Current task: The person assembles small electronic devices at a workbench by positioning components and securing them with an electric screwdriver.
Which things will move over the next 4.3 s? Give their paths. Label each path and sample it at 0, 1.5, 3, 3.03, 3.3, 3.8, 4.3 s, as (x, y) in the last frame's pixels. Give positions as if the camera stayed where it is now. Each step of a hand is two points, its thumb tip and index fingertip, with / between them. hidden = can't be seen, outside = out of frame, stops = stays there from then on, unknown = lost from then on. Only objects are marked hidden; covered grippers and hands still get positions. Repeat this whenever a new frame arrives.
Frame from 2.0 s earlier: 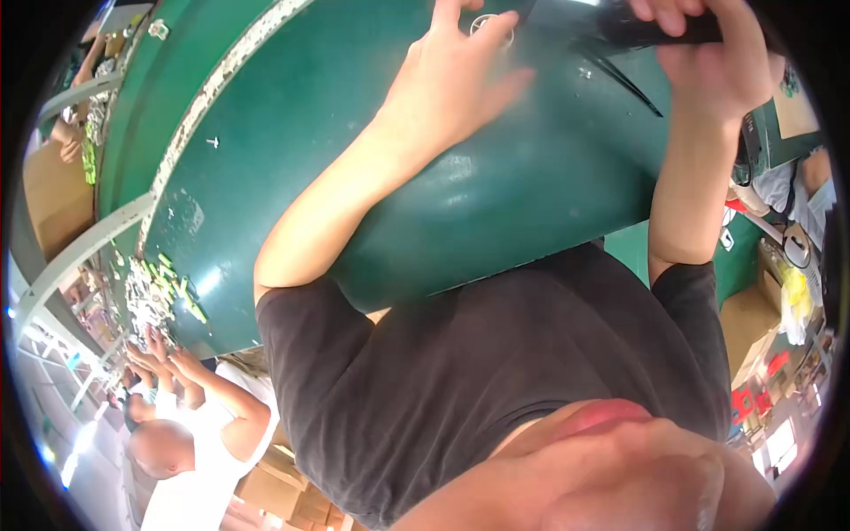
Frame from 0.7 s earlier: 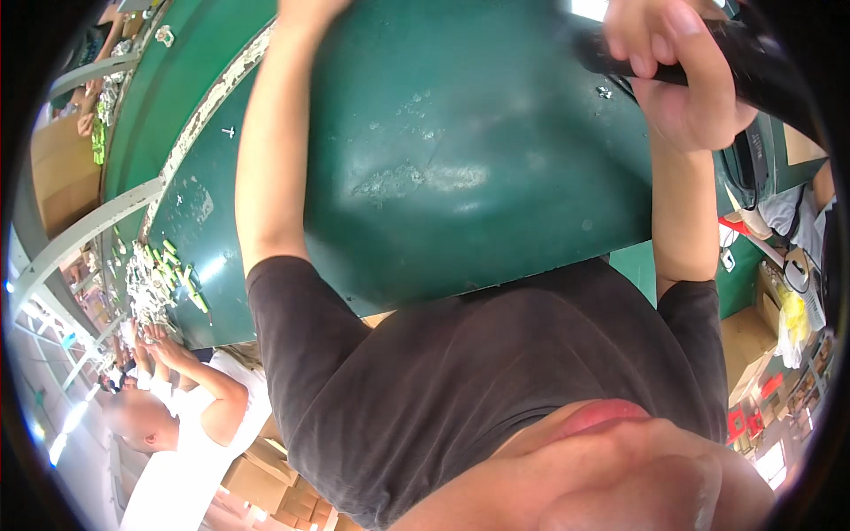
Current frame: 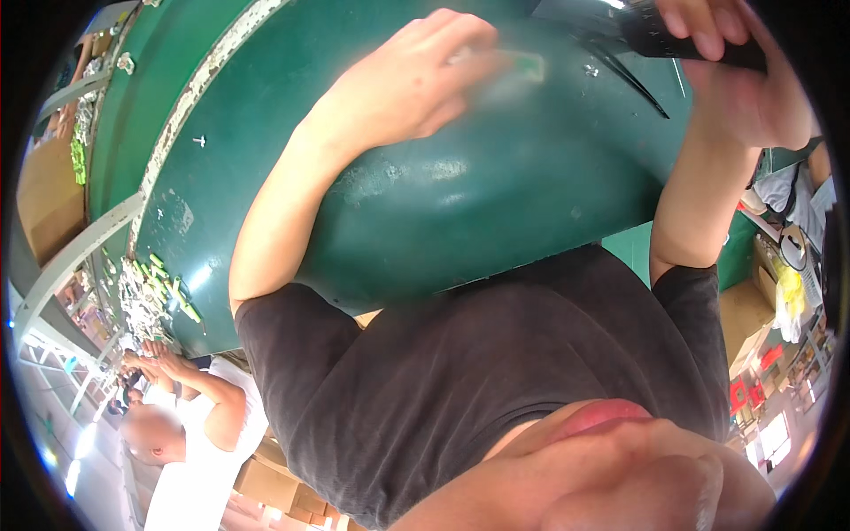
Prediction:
black electric screwdriver: (704, 40) outside (658, 26) (654, 26) (638, 26) (664, 12) hidden
white housing with green circuit board: (502, 62) (481, 56) hidden hidden hidden hidden hidden
left hand: (455, 85)/(507, 55) (487, 90)/(476, 62) (520, 85)/(523, 55) (524, 91)/(529, 60) (523, 96)/(526, 66) (512, 95)/(502, 65) outside

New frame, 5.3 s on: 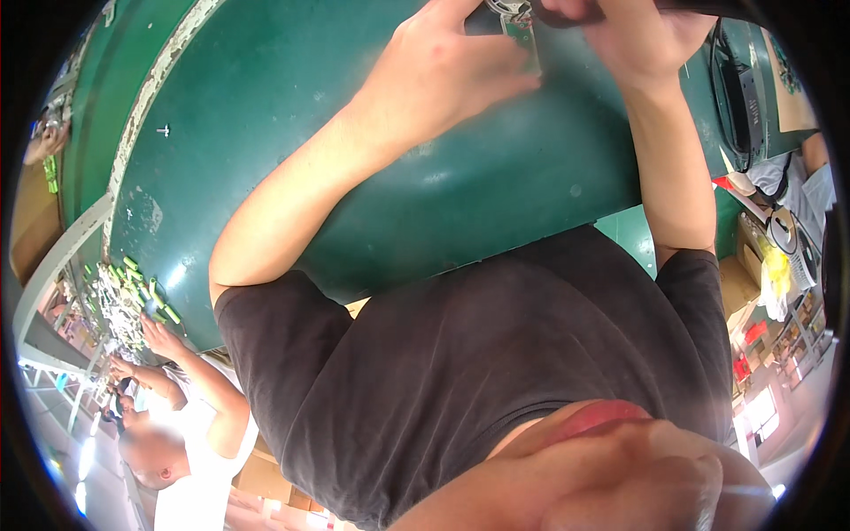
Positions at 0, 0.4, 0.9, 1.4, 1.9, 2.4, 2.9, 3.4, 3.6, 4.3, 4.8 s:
black electric screwdriver: (671, 5) outside hidden hidden (737, 24) (677, 4) outside hidden hidden (725, 26) (702, 23)
white housing with green circuit board: hidden hidden hidden outside (504, 8) (508, 17) (511, 24) outside hidden hidden hidden
white housing with green circuit board: hidden hidden hidden hidden hidden hidden hidden hidden hidden (508, 6) (526, 29)

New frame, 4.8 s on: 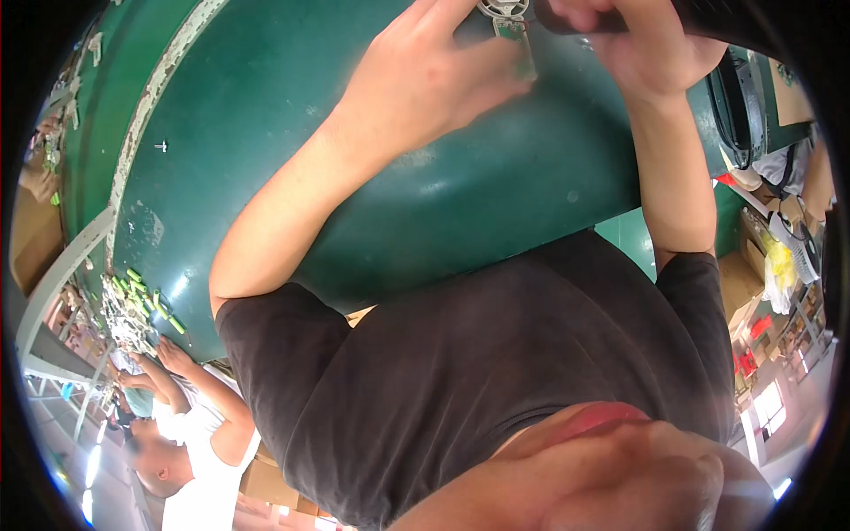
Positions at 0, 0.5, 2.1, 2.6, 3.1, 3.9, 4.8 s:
black electric screwdriver: (691, 16) outside (693, 90) (752, 116) hidden outside outside

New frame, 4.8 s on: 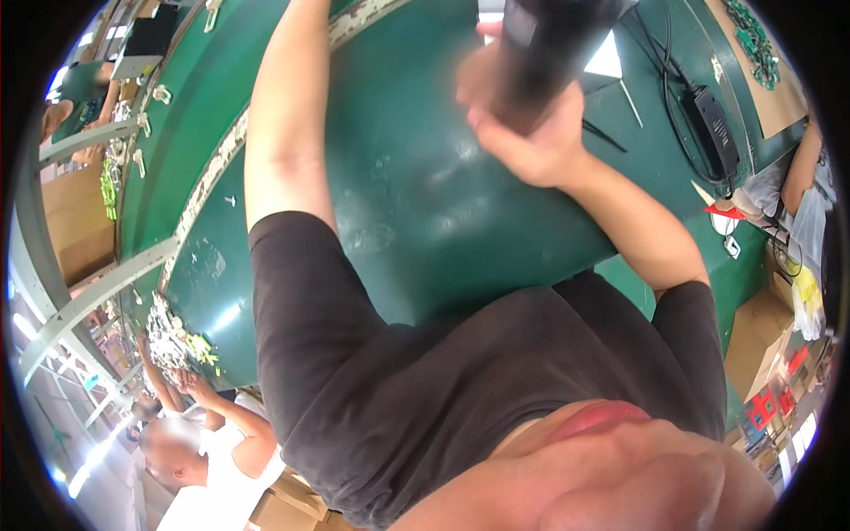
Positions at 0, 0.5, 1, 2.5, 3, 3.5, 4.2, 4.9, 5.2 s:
black electric screwdriver: (538, 60) hidden hidden (498, 69) (657, 82) (573, 89) (477, 137) (566, 78) (561, 70)
white housing with green circuit board: hidden (479, 159) (487, 144) hidden hidden hidden hidden hidden hidden
white housing with green circuit board: hidden hidden hidden hidden hidden (475, 127) (483, 148) (425, 86) hidden
left hand: outside (464, 153)/(497, 145) (495, 175)/(489, 157) (300, 6)/outside (357, 1)/outside (486, 155)/(485, 142) (489, 172)/(484, 153) (421, 87)/(412, 50) (323, 17)/outside

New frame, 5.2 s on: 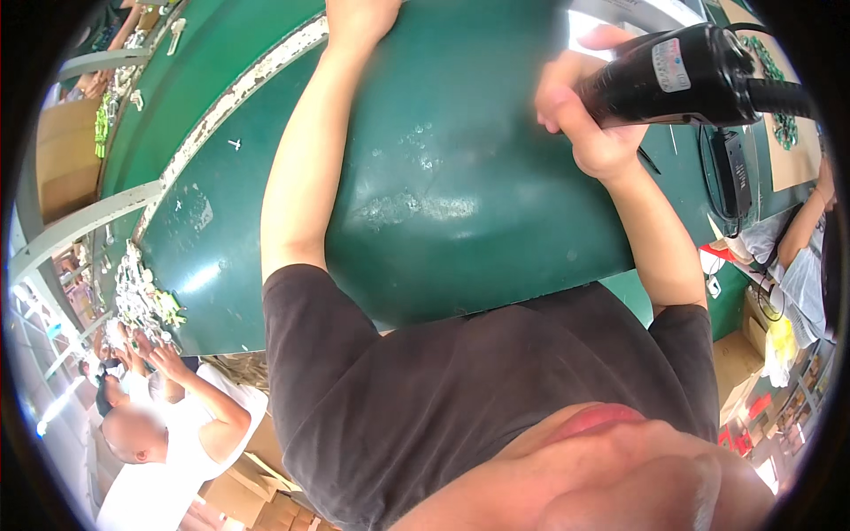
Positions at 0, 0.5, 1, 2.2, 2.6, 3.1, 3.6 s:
black electric screwdriver: (644, 84) (628, 64) (543, 36) (493, 13) outside (526, 6) (490, 24)
left hand: outside outside (513, 43)/(518, 1) (517, 25)/(508, 1) (519, 25)/(515, 3) (535, 25)/(526, 2) (534, 22)/(519, 4)
right hand: (554, 85)/(586, 26) (530, 89)/(545, 45) (506, 90)/(527, 26) (552, 294)/(540, 295) (545, 352)/(531, 345) (571, 431)/(559, 415) (639, 521)/(617, 505)

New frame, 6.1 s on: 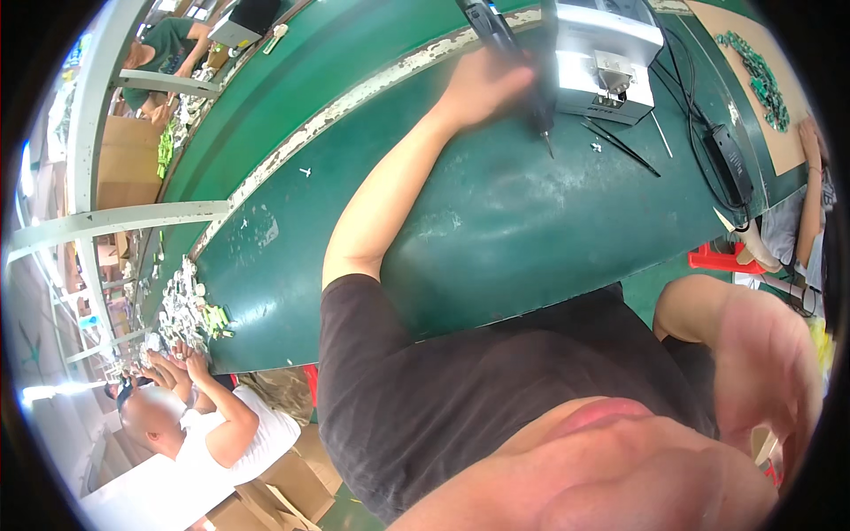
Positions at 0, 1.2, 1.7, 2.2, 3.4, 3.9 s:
black electric screwdriver: (505, 50) (510, 56) (618, 135) (721, 185) hidden (627, 108)
left hand: (528, 75)/(522, 55) (528, 81)/(521, 64) (583, 187)/(590, 128) (454, 7)/outside (564, 177)/(568, 156) (562, 183)/(564, 165)

